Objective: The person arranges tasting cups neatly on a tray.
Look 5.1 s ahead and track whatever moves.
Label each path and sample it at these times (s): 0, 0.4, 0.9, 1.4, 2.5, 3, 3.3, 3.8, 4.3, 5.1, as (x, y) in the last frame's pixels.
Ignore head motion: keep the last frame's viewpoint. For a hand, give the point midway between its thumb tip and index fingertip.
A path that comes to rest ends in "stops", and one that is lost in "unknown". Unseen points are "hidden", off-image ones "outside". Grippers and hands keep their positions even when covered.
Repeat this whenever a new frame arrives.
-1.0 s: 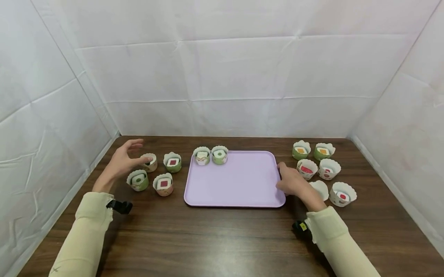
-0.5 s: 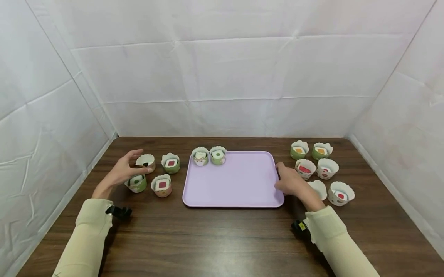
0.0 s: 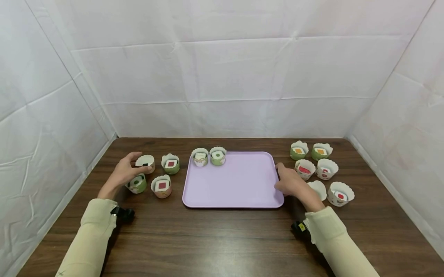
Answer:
pink scalloped paper cup with rice ball: (146, 164) (146, 164) (145, 162) (144, 157) (164, 148) (184, 147) (193, 147) (208, 146) (222, 144) (238, 149)
left hand: (151, 159) (151, 159) (150, 156) (150, 151) (169, 143) (189, 143) (199, 142) (214, 142) (228, 139) (241, 147)

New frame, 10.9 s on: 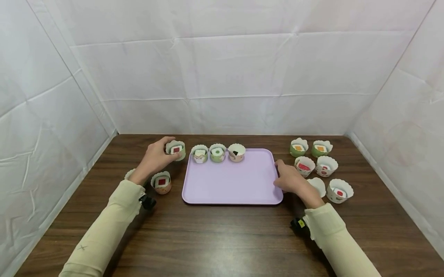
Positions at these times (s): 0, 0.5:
green paper cup with red-centered sushi: (176, 150) (186, 145)
left hand: (181, 145) (192, 140)

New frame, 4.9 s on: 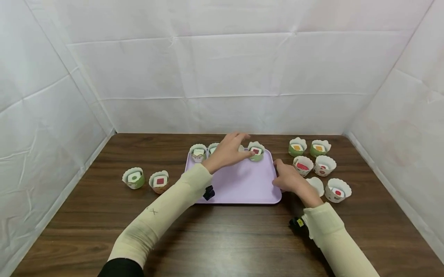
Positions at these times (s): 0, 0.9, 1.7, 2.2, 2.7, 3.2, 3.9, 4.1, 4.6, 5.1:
green paper cup with green-centered sushi: (134, 178) (134, 178) (134, 178) (134, 178) (133, 178) (133, 178) (134, 170) (136, 165) (147, 154) (167, 155)
left hand: (253, 145) (205, 143) (157, 156) (146, 166) (144, 171) (144, 174) (145, 165) (147, 159) (158, 150) (176, 151)

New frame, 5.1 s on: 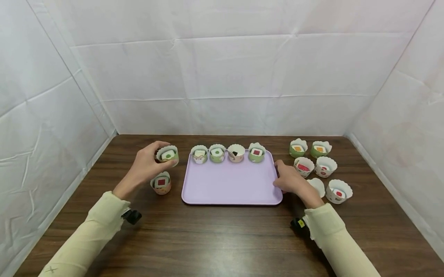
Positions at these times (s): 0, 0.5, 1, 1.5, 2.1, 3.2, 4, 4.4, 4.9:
green paper cup with green-centered sushi: (168, 156) (186, 159) (194, 164) (198, 167) stops
left hand: (177, 152) (195, 157) (201, 161) (204, 162) (203, 163) (201, 163) (180, 158) (170, 160) (168, 180)

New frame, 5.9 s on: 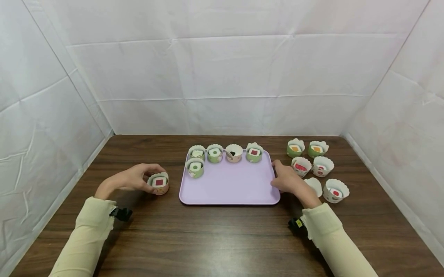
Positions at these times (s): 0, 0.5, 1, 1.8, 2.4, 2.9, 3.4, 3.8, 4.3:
pink paper cup with red-centered sushi: (159, 183) (160, 179) (165, 171) (178, 156) (200, 152) (213, 156) (215, 162) stops
left hand: (166, 182) (168, 177) (174, 169) (188, 154) (206, 151) (217, 154) (220, 161) stops

